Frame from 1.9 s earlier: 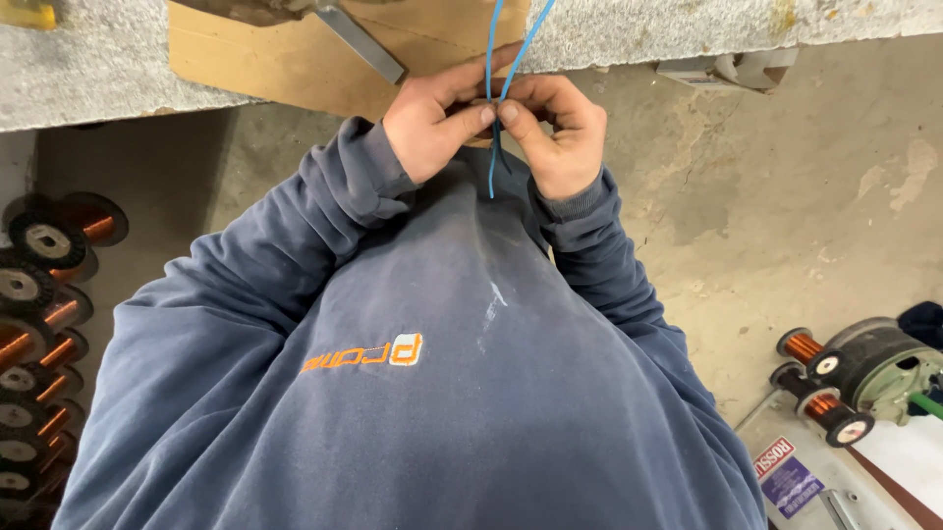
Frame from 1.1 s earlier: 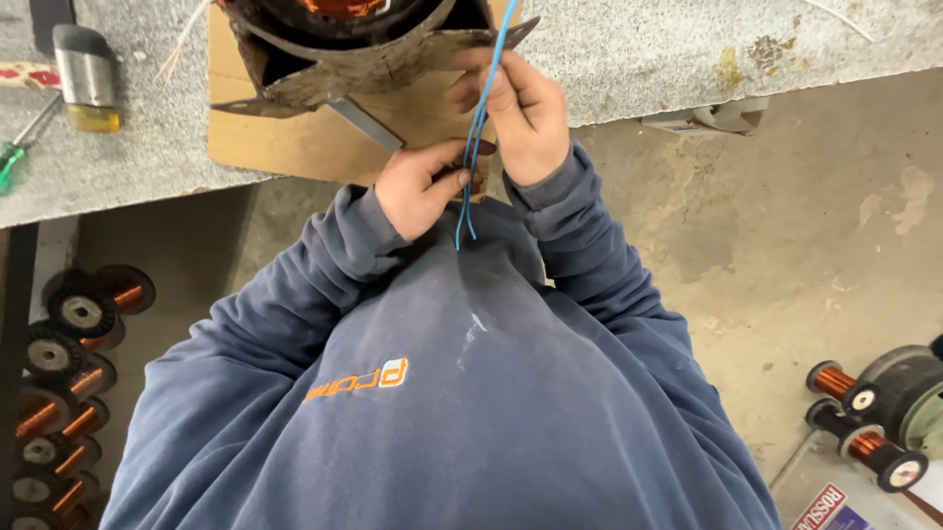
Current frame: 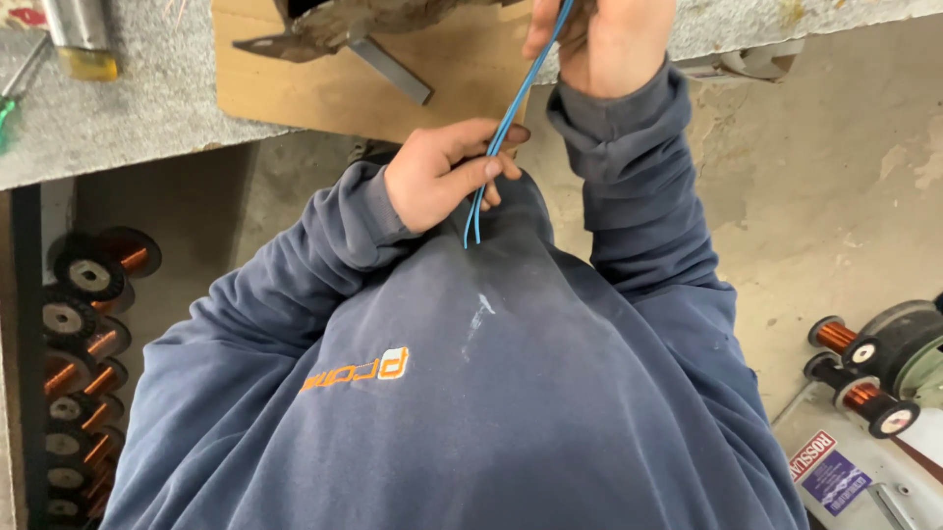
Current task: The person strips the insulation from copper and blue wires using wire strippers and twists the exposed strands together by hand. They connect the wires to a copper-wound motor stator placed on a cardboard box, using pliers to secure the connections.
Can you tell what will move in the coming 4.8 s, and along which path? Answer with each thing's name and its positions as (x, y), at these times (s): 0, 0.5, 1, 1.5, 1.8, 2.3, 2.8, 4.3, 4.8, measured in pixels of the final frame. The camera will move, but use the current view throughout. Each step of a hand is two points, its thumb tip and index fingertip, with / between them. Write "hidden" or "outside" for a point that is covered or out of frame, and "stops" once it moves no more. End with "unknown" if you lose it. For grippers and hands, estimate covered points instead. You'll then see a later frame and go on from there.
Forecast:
copper-wound motor stator: (376, 15) (376, 15) (376, 15) (376, 15) (376, 15) (376, 15) (376, 15) outside outside
blue wire with twisted copper tip: (519, 97) (516, 86) (531, 49) (543, 44) (560, 60) (577, 52) outside outside outside
blue insulated wire: (525, 94) (522, 83) (538, 42) (551, 30) (573, 39) (593, 18) (821, 69) hidden outside
flat brown cardboard sheet: (368, 81) (368, 81) (368, 81) (368, 81) (368, 81) (368, 81) (368, 81) (385, 3) outside
left hand: (495, 165)/(522, 137) (500, 145)/(525, 116) (502, 148)/(523, 116) (498, 153)/(522, 130) (504, 156)/(526, 142) (508, 165)/(531, 148) (461, 108)/(468, 75) outside outside
right hand: outside outside outside outside outside outside/(588, 2) outside/(863, 14) outside outside

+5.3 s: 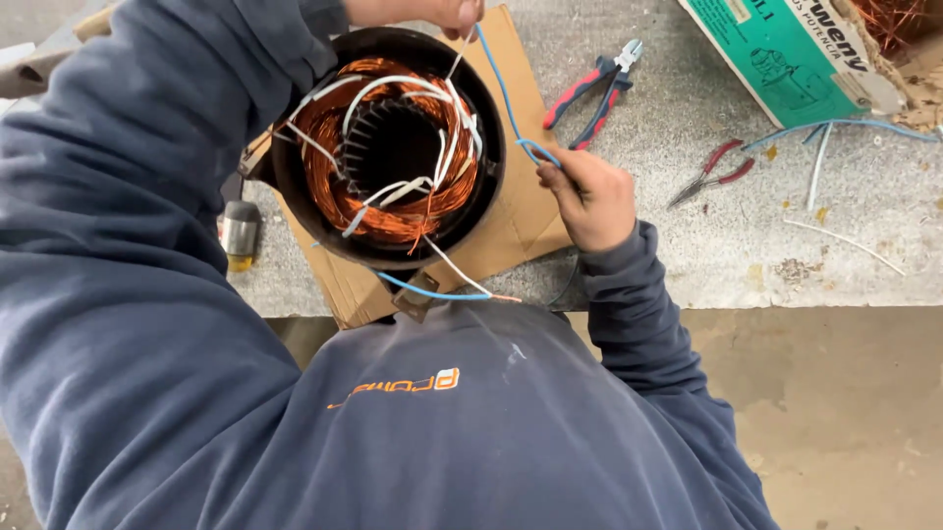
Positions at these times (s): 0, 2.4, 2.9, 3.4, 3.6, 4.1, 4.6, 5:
blue insulated wire: (560, 171) (570, 149) (571, 137) (623, 179) (564, 154) stops
blue insulated wire: (508, 106) (582, 132) (553, 136) (458, 32) (455, 61) (404, 8) outside hidden
right hand: (544, 165)/(542, 151) (614, 184)/(586, 159) (611, 178)/(585, 158) (628, 200)/(622, 189) (624, 159)/(628, 142) (475, 23)/(528, 51) (533, 49)/(527, 33) (505, 26)/(518, 4)

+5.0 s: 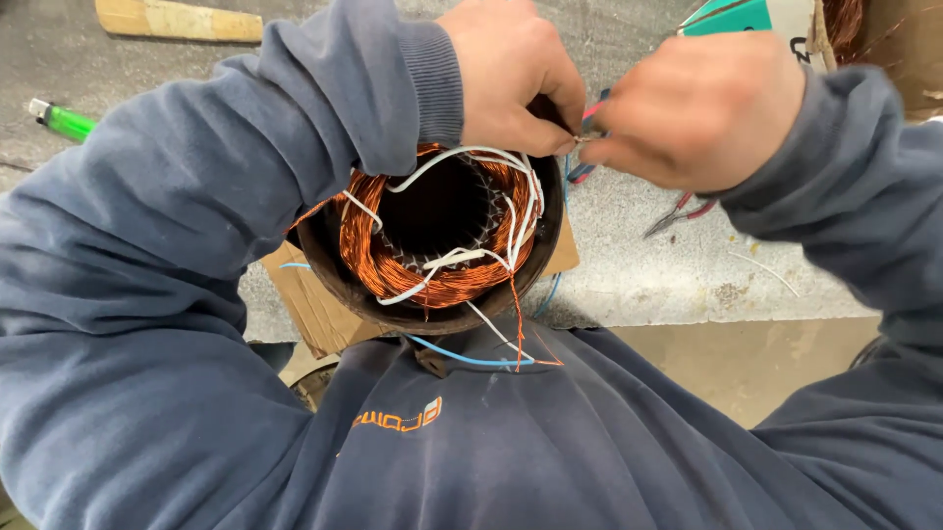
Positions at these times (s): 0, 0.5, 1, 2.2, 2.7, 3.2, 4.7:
blue insulated wire: hidden hidden hidden hidden (394, 3) outside hidden
left hand: (558, 144)/(577, 124) (560, 137)/(569, 120) (555, 136)/(567, 123) (557, 135)/(571, 119) (552, 129)/(569, 111) (559, 131)/(571, 120) (552, 123)/(564, 110)
right hand: (604, 134)/(617, 109) (587, 138)/(592, 126) (615, 145)/(614, 103) (605, 118)/(616, 153) (626, 119)/(621, 101) (602, 128)/(618, 132) (588, 129)/(600, 110)

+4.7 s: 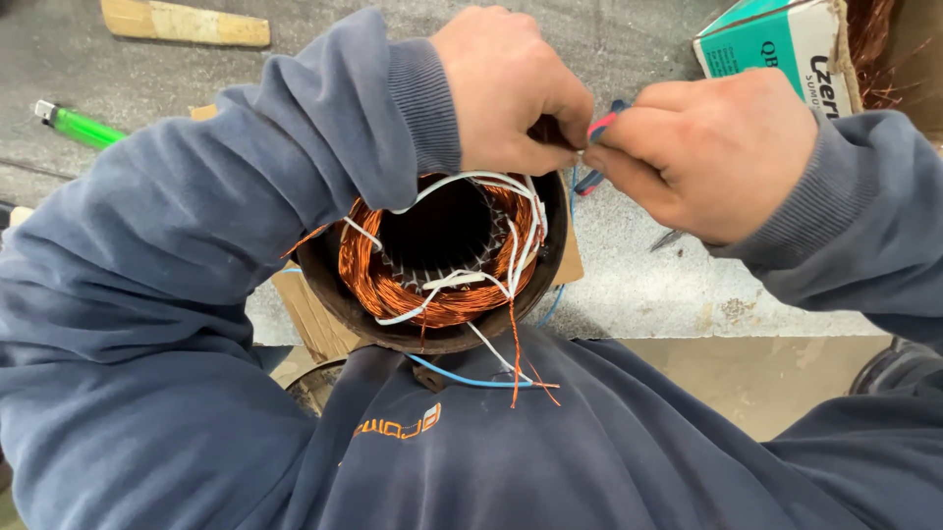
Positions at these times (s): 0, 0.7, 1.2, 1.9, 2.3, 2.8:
blue insulated wire: hidden (591, 121) (691, 107) (649, 208) (695, 216) (695, 216)
left hand: (560, 154)/(573, 141) (561, 158)/(576, 140) (559, 160)/(567, 145) (602, 122)/(605, 103) (522, 318)/(530, 285) outside/(502, 515)
right hand: (596, 163)/(610, 143) (574, 172)/(606, 151) (663, 174)/(675, 154) (717, 220)/(738, 208) (599, 195)/(609, 172) (636, 176)/(634, 177)

